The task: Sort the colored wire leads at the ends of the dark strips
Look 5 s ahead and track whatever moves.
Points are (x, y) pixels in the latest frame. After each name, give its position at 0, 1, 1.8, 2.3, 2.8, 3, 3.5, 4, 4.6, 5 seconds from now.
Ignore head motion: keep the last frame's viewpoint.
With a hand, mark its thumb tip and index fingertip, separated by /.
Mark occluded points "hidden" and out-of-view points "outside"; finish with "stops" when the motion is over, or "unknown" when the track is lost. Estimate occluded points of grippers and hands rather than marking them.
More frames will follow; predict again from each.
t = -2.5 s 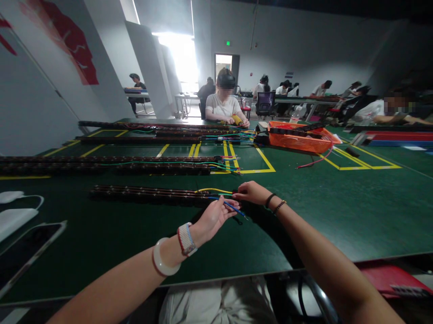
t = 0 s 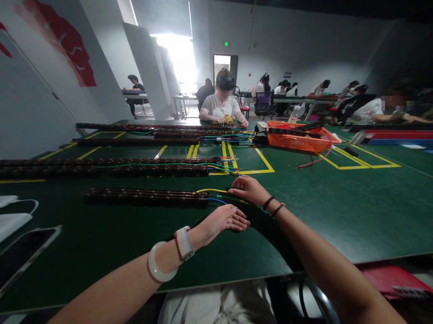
blue wire lead: (219, 201) (211, 199) (212, 201) (226, 203) stops
left hand: (240, 207)/(245, 217) (223, 196)/(230, 199) (223, 194)/(233, 201) (225, 196)/(233, 200) (225, 197)/(232, 201) (224, 196)/(233, 201) (225, 197)/(232, 201) (224, 197)/(234, 207) (224, 196)/(235, 207) (223, 197)/(230, 203)
right hand: (229, 192)/(233, 188) (223, 200)/(225, 201) (230, 211)/(235, 201) (231, 197)/(233, 198) (230, 191)/(229, 192) (232, 190)/(229, 187) (235, 208)/(242, 210) (233, 192)/(238, 192) (232, 195)/(237, 194) (232, 210)/(233, 205)

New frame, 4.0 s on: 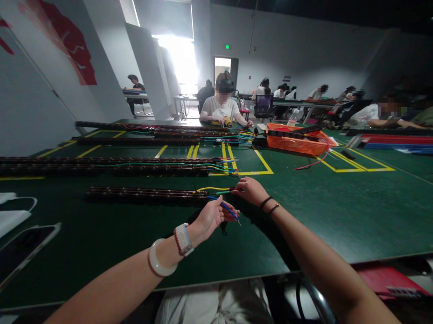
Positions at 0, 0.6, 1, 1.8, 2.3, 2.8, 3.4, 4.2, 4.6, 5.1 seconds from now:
blue wire lead: (227, 208) (227, 207) (227, 205) (217, 199) (217, 199) (217, 199) (211, 199) (210, 200) (211, 201) (224, 203)
left hand: (223, 197)/(233, 207) (223, 196)/(234, 207) (223, 197)/(230, 203) (234, 205)/(240, 219) (235, 206)/(240, 215) (239, 207)/(242, 218) (222, 195)/(232, 199) (223, 195)/(231, 201) (223, 195)/(233, 198) (223, 196)/(231, 202)
right hand: (232, 192)/(237, 193) (232, 195)/(236, 194) (231, 210)/(232, 206) (238, 207)/(224, 202) (235, 205)/(228, 200) (226, 206)/(222, 190) (224, 200)/(226, 202) (227, 208)/(231, 201) (227, 207)/(230, 203) (229, 198)/(229, 199)

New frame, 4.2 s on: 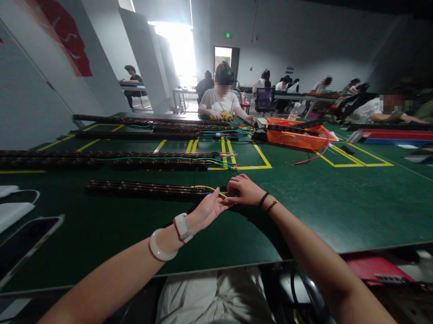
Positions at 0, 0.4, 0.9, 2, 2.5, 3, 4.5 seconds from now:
blue wire lead: (209, 193) (210, 194) (223, 196) (225, 198) (226, 197) (227, 200) (215, 193)
left hand: (221, 189)/(229, 194) (221, 189)/(231, 192) (222, 190)/(229, 196) (224, 191)/(230, 196) (223, 190)/(233, 197) (222, 191)/(233, 198) (232, 196)/(240, 208)
right hand: (225, 201)/(230, 194) (225, 200)/(229, 197) (228, 192)/(228, 193) (230, 187)/(226, 182) (237, 201)/(243, 204) (231, 185)/(237, 186) (234, 198)/(244, 202)

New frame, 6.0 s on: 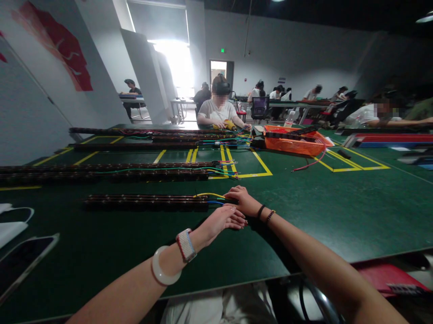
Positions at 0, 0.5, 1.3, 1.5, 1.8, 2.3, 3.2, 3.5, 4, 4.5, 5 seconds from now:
green wire lead: (219, 200) hidden hidden hidden (228, 202) (228, 203) (225, 200) (222, 195) stops
blue wire lead: (216, 203) (212, 202) (211, 204) (211, 204) (226, 206) (227, 206) (227, 207) (228, 208) (228, 209) (226, 207) (214, 202)
left hand: (237, 208)/(243, 215) (225, 199)/(232, 201) (225, 199)/(232, 202) (224, 198)/(230, 202) (224, 198)/(231, 202) (224, 198)/(230, 203) (224, 199)/(234, 205) stops
right hand: (224, 206)/(223, 200) (224, 202)/(226, 206) (233, 218)/(235, 203) (234, 213)/(231, 206) (234, 201)/(232, 201) (232, 191)/(227, 190) (236, 202)/(242, 205) (234, 195)/(239, 196) (233, 195)/(238, 195) (232, 212)/(236, 206) (236, 204)/(228, 199)

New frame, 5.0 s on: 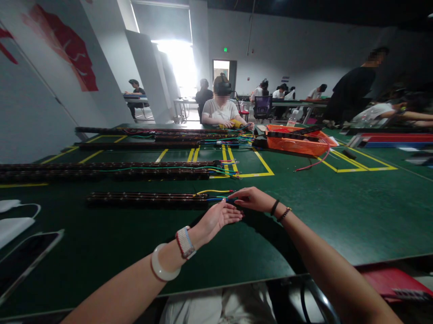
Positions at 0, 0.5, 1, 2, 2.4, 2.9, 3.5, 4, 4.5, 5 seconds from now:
green wire lead: (221, 197) (221, 197) (221, 197) (216, 198) (219, 199) (222, 199) (226, 200) stops
blue wire lead: (216, 202) (216, 202) (216, 202) (216, 202) (211, 202) (210, 203) (224, 203) stops
left hand: (225, 199)/(235, 206) (233, 203)/(240, 214) (237, 204)/(240, 215) (233, 207)/(240, 211) (222, 197)/(227, 198) (222, 196)/(232, 199) (223, 197)/(232, 200) (224, 198)/(230, 203) stops
right hand: (236, 204)/(229, 198) (235, 206)/(232, 213) (233, 205)/(227, 204) (223, 203)/(222, 201) (223, 204)/(221, 201) (230, 210)/(227, 197) (233, 202)/(234, 203) (232, 189)/(230, 189) (233, 192)/(229, 187) (237, 204)/(243, 209)

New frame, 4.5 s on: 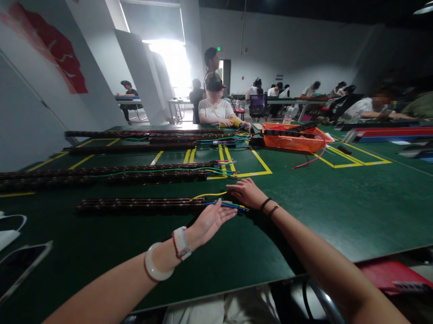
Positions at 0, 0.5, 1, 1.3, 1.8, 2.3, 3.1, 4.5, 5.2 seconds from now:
green wire lead: (227, 203) (225, 202) (221, 195) (221, 196) (221, 198) (220, 199) (220, 199) (216, 201) hidden
blue wire lead: (226, 206) (225, 206) (227, 209) (227, 209) (226, 209) (225, 206) (213, 204) (213, 204) (208, 204)
left hand: (223, 201)/(230, 204) (223, 201)/(229, 204) (221, 201)/(230, 206) (221, 201)/(229, 206) (221, 201)/(229, 205) (222, 201)/(228, 204) (233, 206)/(236, 218) (229, 202)/(238, 215) (219, 197)/(227, 202)
right hand: (231, 193)/(227, 188) (235, 205)/(242, 209) (231, 193)/(237, 193) (231, 195)/(236, 193) (232, 198)/(235, 197) (234, 210)/(226, 205) (232, 202)/(228, 200) (226, 203)/(225, 206) (225, 205)/(223, 204)

